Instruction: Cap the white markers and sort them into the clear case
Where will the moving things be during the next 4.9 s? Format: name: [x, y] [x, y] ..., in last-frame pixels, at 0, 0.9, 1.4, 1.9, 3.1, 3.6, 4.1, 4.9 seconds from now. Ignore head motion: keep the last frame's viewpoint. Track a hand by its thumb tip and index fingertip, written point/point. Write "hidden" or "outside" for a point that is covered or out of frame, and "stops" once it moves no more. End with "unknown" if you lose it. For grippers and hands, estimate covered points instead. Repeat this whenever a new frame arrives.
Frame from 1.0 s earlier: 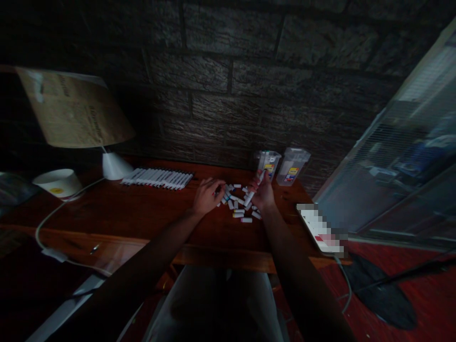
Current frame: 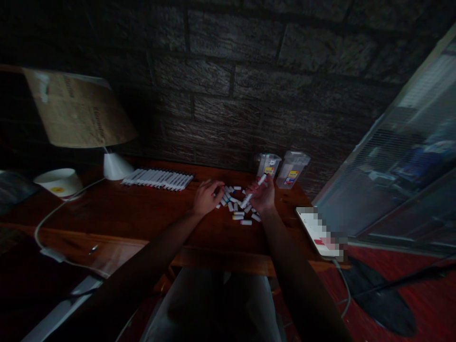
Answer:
white marker: [253, 192] [247, 193] [233, 182] [233, 185] [237, 186] [247, 188] [270, 187] [272, 197]
small white marker cap: [262, 179] [289, 190] [289, 190] hidden hidden [260, 178] [281, 180] [287, 191]
left hand: [223, 189]/[225, 186] [228, 192]/[229, 187] [230, 192]/[231, 190] [229, 192]/[229, 190] [230, 193]/[230, 188] [237, 203]/[238, 194] [233, 197]/[235, 194] [230, 194]/[232, 193]
right hand: [268, 173]/[261, 181] [258, 170]/[257, 181] unknown

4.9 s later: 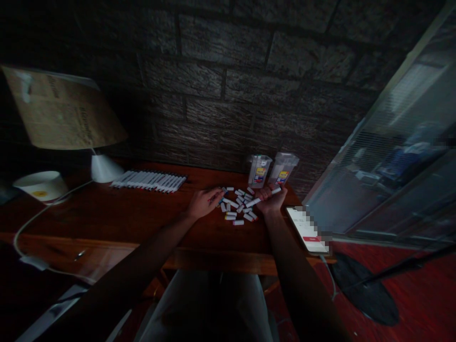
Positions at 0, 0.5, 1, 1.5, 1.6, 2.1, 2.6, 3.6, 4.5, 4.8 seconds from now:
white marker: [263, 197] [264, 195] [253, 185] [241, 186] [238, 188] [236, 187] [235, 185] [235, 186] [270, 143] [277, 144]
small white marker cap: [276, 191] [278, 189] [265, 182] [252, 184] [249, 184] [248, 182] [247, 181] [247, 183] [271, 126] [279, 132]
left hand: [222, 195]/[224, 193] [221, 194]/[224, 193] [220, 194]/[223, 193] [222, 194]/[222, 186] [222, 195]/[223, 187] [223, 196]/[225, 189] [221, 193]/[222, 189] [221, 192]/[221, 188] [216, 188]/[213, 171] [216, 188]/[214, 173]
right hand: [283, 181]/[274, 191] [286, 179]/[274, 190] [260, 177]/[259, 181] [243, 189]/[248, 182] [241, 191]/[245, 182] [245, 185]/[249, 180] [253, 178]/[249, 178] [254, 179]/[251, 179] [266, 150]/[279, 133] [272, 148]/[288, 129]

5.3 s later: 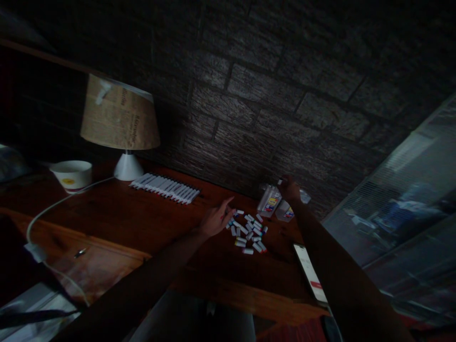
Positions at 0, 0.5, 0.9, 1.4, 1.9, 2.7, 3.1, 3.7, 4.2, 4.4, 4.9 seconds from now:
left hand: [233, 212]/[234, 199] [233, 212]/[234, 199] [233, 212]/[234, 200] [233, 212]/[234, 200] [233, 211]/[233, 200] [225, 214]/[228, 212] [228, 215]/[230, 215] [229, 214]/[230, 217] [226, 211]/[227, 213] [209, 201]/[206, 196] [206, 202]/[206, 201]
right hand: [279, 186]/[280, 179] [277, 190]/[275, 191] [274, 198]/[272, 194] [273, 197]/[271, 191] [279, 197]/[281, 190] [280, 217]/[275, 222] [269, 214]/[278, 209] [264, 205]/[282, 200] [269, 204]/[286, 197] [268, 208]/[267, 206] [261, 217]/[258, 216]

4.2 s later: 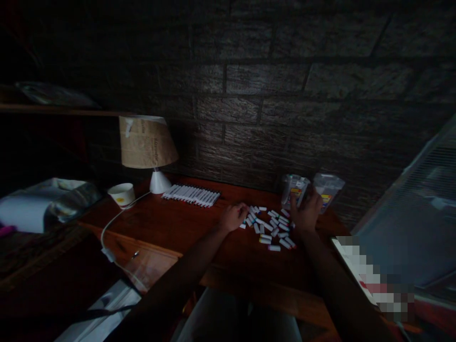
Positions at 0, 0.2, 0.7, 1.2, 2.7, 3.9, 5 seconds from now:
white marker: hidden hidden [227, 200] [235, 193] [234, 192] [252, 211] [289, 201]
white marker cap with pink end: hidden hidden hidden hidden [265, 209] [265, 220] [287, 196]
left hand: [247, 208]/[248, 210] [229, 200]/[226, 197] [227, 202]/[226, 201] [235, 192]/[232, 189] [233, 193]/[231, 189] [247, 210]/[250, 205] [238, 207]/[241, 207]
right hand: [291, 196]/[310, 186] [290, 200]/[290, 198] [285, 210]/[282, 210] [274, 230]/[274, 229] [264, 213]/[264, 210] [257, 218]/[253, 208] [291, 201]/[283, 204]

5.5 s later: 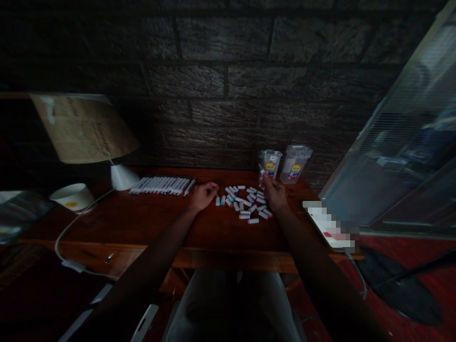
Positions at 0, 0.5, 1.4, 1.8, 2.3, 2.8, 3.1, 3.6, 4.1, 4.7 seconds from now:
white marker: [266, 178] [270, 177] [267, 181] [266, 181] [266, 180] [268, 178] [265, 179] [268, 180] [268, 182] [256, 178]
left hand: [217, 189]/[219, 190] [218, 189]/[219, 190] [218, 188]/[219, 190] [218, 188]/[219, 190] [217, 187]/[218, 189] [218, 187]/[218, 188] [218, 187]/[218, 188] [218, 188]/[218, 188] [218, 187]/[219, 189] [227, 188]/[227, 188]
right hand: [265, 175]/[262, 186] [267, 175]/[264, 181] [268, 174]/[262, 178] [267, 173]/[263, 183] [269, 174]/[261, 178] [269, 174]/[264, 178] [263, 176]/[263, 180] [272, 172]/[262, 177] [269, 173]/[266, 185] [255, 179]/[257, 176]

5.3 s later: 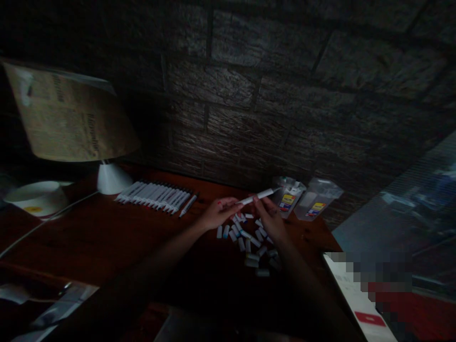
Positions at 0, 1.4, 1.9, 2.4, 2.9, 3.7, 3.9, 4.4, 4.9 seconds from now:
white marker: [256, 197] [252, 222] [248, 219] [242, 223] [242, 224] [242, 225] [240, 223] [255, 209] [256, 205]
white marker cap with pink end: [267, 192] hidden hidden hidden hidden hidden hidden [265, 200] [269, 202]
left hand: [242, 207]/[242, 210] [250, 251]/[251, 198] [248, 253]/[251, 200] [246, 258]/[245, 194] [246, 255]/[248, 198] [245, 250]/[246, 198] [243, 252]/[248, 200] [246, 225]/[247, 204] [239, 207]/[240, 215]
right hand: [254, 199]/[249, 199] [250, 204]/[249, 221] [244, 208]/[240, 214] [242, 212]/[241, 225] [240, 215]/[239, 226] [239, 214]/[241, 229] [238, 216]/[241, 229] [252, 202]/[254, 216] [256, 200]/[253, 211]

